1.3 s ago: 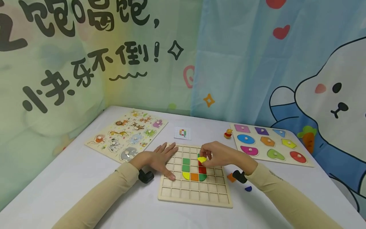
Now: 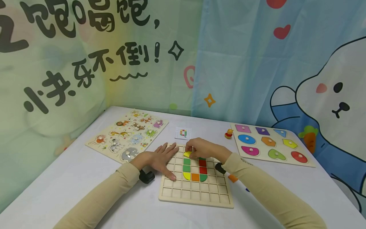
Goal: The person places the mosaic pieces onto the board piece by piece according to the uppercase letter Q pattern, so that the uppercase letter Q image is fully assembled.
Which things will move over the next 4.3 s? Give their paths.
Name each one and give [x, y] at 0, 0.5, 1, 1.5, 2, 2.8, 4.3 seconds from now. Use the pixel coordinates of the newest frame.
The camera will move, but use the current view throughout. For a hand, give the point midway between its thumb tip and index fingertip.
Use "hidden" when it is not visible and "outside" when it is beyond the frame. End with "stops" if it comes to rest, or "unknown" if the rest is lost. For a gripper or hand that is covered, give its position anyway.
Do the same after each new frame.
right hand: [192, 155] [192, 155] [192, 155] [192, 154] [192, 154] [194, 154] [238, 176]

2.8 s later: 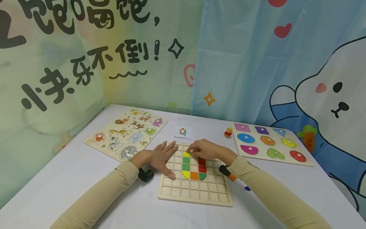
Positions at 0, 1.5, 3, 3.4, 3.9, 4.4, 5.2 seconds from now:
orange square mosaic piece: [232, 177] [232, 177] [200, 152] [195, 152] stops
right hand: [193, 153] [237, 175] [206, 152] [201, 152] stops

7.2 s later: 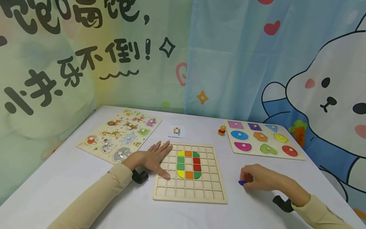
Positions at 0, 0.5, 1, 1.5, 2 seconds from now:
dark blue mosaic piece: [242, 183] [227, 178] [204, 183] [197, 182] [197, 182]
right hand: [244, 183] [229, 179] [208, 184] [201, 184] [201, 184]

